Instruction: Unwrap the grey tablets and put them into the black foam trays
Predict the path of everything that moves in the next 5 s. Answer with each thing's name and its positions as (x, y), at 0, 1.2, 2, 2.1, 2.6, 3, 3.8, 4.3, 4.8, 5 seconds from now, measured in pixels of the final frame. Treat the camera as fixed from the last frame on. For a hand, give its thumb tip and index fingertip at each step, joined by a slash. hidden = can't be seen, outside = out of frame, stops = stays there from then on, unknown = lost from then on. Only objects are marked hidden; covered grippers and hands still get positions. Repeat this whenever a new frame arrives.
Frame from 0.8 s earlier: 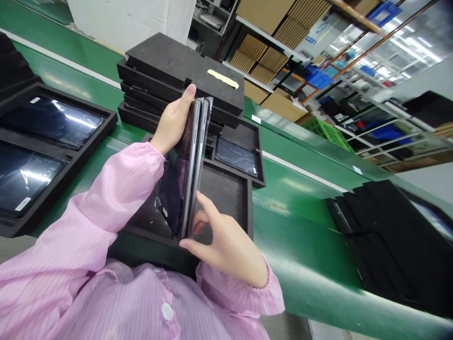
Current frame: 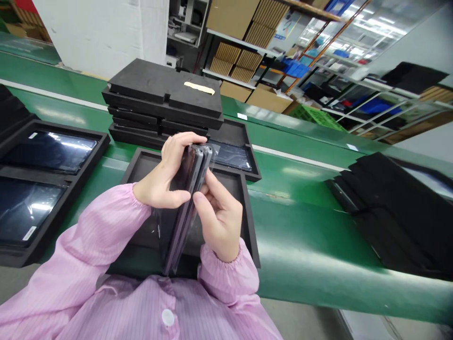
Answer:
grey tablet in clear film: (191, 206) (151, 177) (170, 181) (171, 182) (167, 189) (232, 208) (261, 210) (233, 215) (228, 224) (238, 225)
grey tablet in clear film: (178, 204) hidden hidden hidden hidden (160, 197) (162, 202) (158, 202) stops
left hand: (199, 202)/(206, 143) (120, 184)/(142, 171) (148, 207)/(153, 196) (148, 214)/(151, 198) (150, 215)/(151, 199) (147, 212)/(146, 205) (151, 207)/(133, 186) (174, 195)/(173, 185) (169, 193)/(171, 197) (157, 190)/(148, 175)
right hand: (194, 193)/(197, 162) (175, 175)/(174, 177) (67, 292)/(81, 296) (75, 295)/(94, 295) (187, 216)/(189, 211) (266, 225)/(260, 225) (300, 238)/(293, 236) (270, 234)/(258, 222) (265, 236)/(247, 231) (275, 234)/(259, 230)

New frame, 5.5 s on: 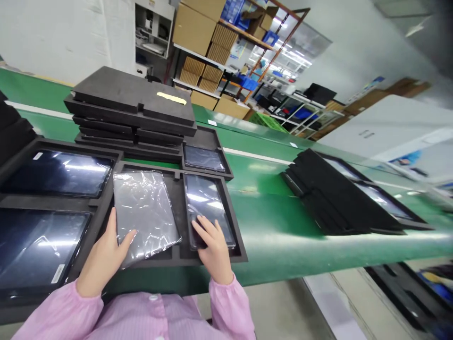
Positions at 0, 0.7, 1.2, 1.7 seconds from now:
grey tablet in clear film: (144, 215) (137, 193) (143, 196) (150, 200)
left hand: (135, 227)/(110, 209) (125, 226)/(124, 210) (135, 234)/(134, 218) (134, 239)/(135, 219)
right hand: (204, 238)/(191, 223) (184, 208)/(181, 206) (115, 275)/(108, 285) (153, 284)/(157, 288)

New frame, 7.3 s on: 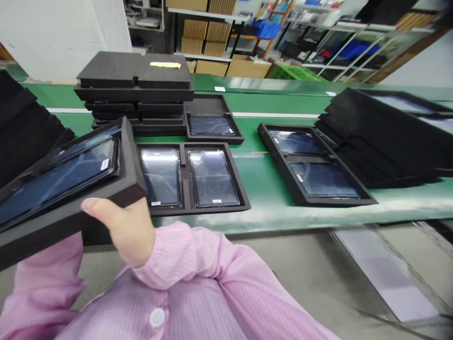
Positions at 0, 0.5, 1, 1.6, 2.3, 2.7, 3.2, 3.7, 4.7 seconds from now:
black foam tray: (64, 179) (174, 161) (190, 183) (189, 183) (173, 180) (174, 178) (174, 170) (172, 177) (171, 178)
grey tablet in clear film: (81, 146) (138, 153) (142, 175) stops
grey tablet in clear film: (57, 184) (208, 166) (210, 183) stops
right hand: (89, 195)/(102, 168) (241, 141)/(239, 144) (239, 169)/(242, 166) (233, 172)/(234, 174) (160, 150)/(161, 148) (157, 151)/(157, 149) (110, 202)/(113, 206) (117, 154)/(120, 150) (161, 129)/(158, 130)

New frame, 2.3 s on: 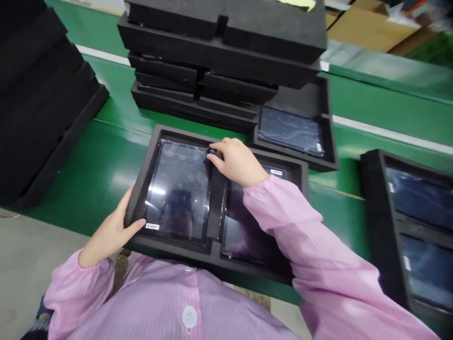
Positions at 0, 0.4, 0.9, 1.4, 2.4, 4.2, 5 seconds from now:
black foam tray: (218, 206) (219, 202) (221, 191) (216, 198) (218, 205) stops
left hand: (142, 214)/(130, 184) (143, 218)/(134, 187) (144, 219)/(134, 187) (143, 213)/(133, 190) (148, 218)/(129, 182) (239, 241)/(233, 242) (223, 259)/(232, 245)
right hand: (211, 155)/(211, 151) (204, 153)/(204, 149) (137, 248)/(140, 253) (159, 178)/(167, 175) (230, 131)/(223, 129) (344, 227)/(329, 210) (241, 281)/(225, 273)

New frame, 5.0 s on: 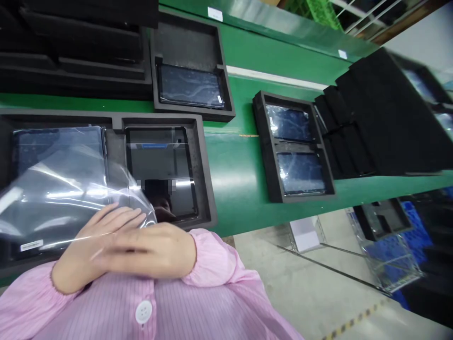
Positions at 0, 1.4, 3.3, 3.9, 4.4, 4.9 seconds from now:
grey tablet in clear film: (58, 184) (58, 184) hidden hidden outside outside
grey tablet in clear film: (161, 173) (103, 199) hidden hidden outside outside
left hand: (132, 236)/(143, 218) (48, 214)/(56, 182) unknown
right hand: (124, 253)/(103, 254) (115, 198)/(136, 174) unknown

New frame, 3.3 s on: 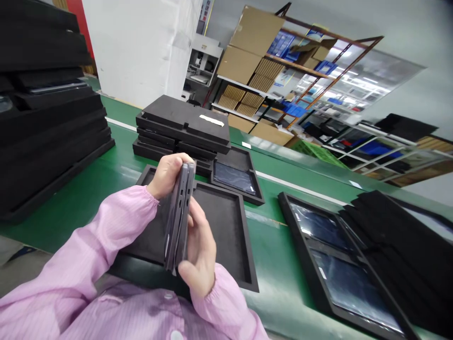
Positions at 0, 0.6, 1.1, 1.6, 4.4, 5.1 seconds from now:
grey tablet in clear film: (174, 217) (184, 209) (186, 209) (172, 191) (187, 200) (211, 213)
grey tablet in clear film: (184, 219) (197, 211) (201, 212) (180, 191) (196, 201) (232, 216)
left hand: (182, 155)/(191, 174) (198, 154)/(202, 171) unknown
right hand: (176, 262)/(187, 201) (199, 223)/(205, 196) (173, 240)/(202, 197) (158, 241)/(175, 205) unknown

